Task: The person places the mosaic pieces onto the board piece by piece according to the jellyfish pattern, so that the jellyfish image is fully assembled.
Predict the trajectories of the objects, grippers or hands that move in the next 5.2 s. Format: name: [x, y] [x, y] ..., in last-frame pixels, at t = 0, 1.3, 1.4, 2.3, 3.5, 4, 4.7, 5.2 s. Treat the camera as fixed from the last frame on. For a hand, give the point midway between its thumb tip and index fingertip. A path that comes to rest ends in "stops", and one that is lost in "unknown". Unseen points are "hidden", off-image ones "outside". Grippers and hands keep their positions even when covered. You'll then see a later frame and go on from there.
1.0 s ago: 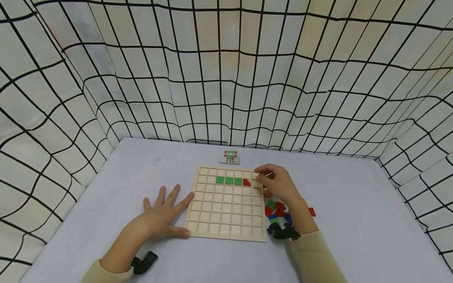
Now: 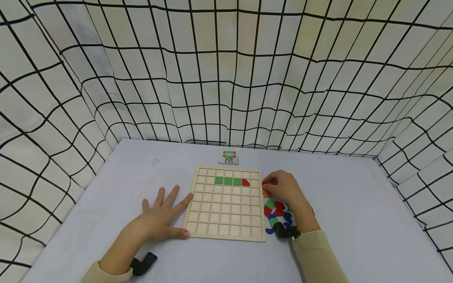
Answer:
red quarter-circle mosaic piece: [265, 184] [266, 177] [265, 177] [245, 177] [215, 173] [210, 176] [209, 180] [210, 180]
right hand: [254, 183] [251, 178] [250, 178] [236, 172] [207, 171] [201, 174] [199, 179] [199, 178]

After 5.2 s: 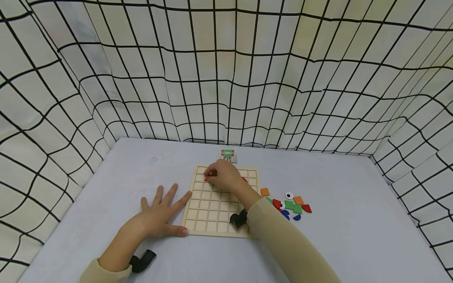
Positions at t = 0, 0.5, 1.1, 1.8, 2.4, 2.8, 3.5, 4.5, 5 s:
right hand: [197, 177] [198, 178] [209, 173] [253, 170] [258, 179] [255, 184] [253, 192] [255, 189] [254, 181]

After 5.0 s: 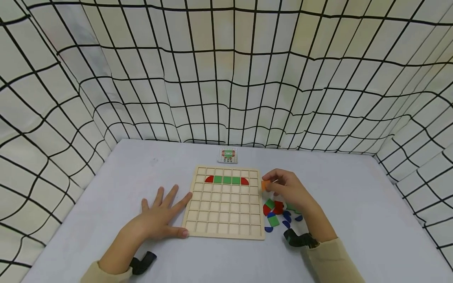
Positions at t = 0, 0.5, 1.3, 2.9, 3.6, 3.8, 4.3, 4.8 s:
orange square mosaic piece: [265, 186] [256, 178] [239, 187] [244, 189] stops
right hand: [255, 182] [246, 174] [229, 184] [235, 187] [240, 180] [248, 174] [270, 177] [267, 196]

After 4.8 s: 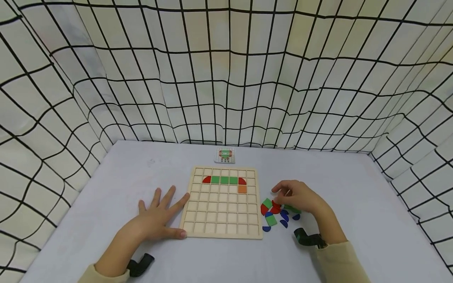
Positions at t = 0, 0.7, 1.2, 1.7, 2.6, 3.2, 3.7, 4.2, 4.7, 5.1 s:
red quarter-circle mosaic piece: [275, 204] [275, 201] [273, 195] [270, 191] [262, 191] [252, 187] [242, 185] [241, 195] stops
right hand: [264, 196] [265, 201] [263, 195] [260, 191] [251, 189] [242, 184] [234, 181] [232, 192] [230, 195] [231, 196]

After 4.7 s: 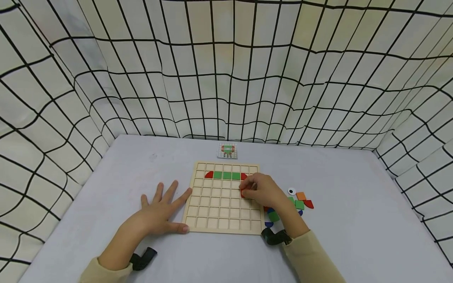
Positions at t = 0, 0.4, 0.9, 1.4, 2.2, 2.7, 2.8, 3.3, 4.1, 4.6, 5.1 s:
green square mosaic piece: [271, 200] [271, 200] [271, 200] [271, 200] [271, 200] [271, 200] [270, 199] [269, 198] [267, 197] [266, 189] [263, 187]
right hand: [233, 191] [233, 192] [232, 193] [233, 195] [256, 184] [262, 195] [262, 195] [260, 197] [257, 195] [256, 187] [253, 185]

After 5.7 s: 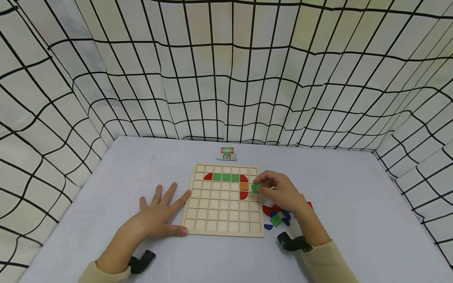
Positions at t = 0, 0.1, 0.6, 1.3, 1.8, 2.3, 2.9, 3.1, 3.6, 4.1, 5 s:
green square mosaic piece: [256, 188] [254, 187] [240, 188] [235, 193] stops
right hand: [247, 186] [244, 186] [231, 187] [227, 192] [227, 193] [224, 198] [228, 194] [226, 196] [236, 192] [264, 186] [277, 202]

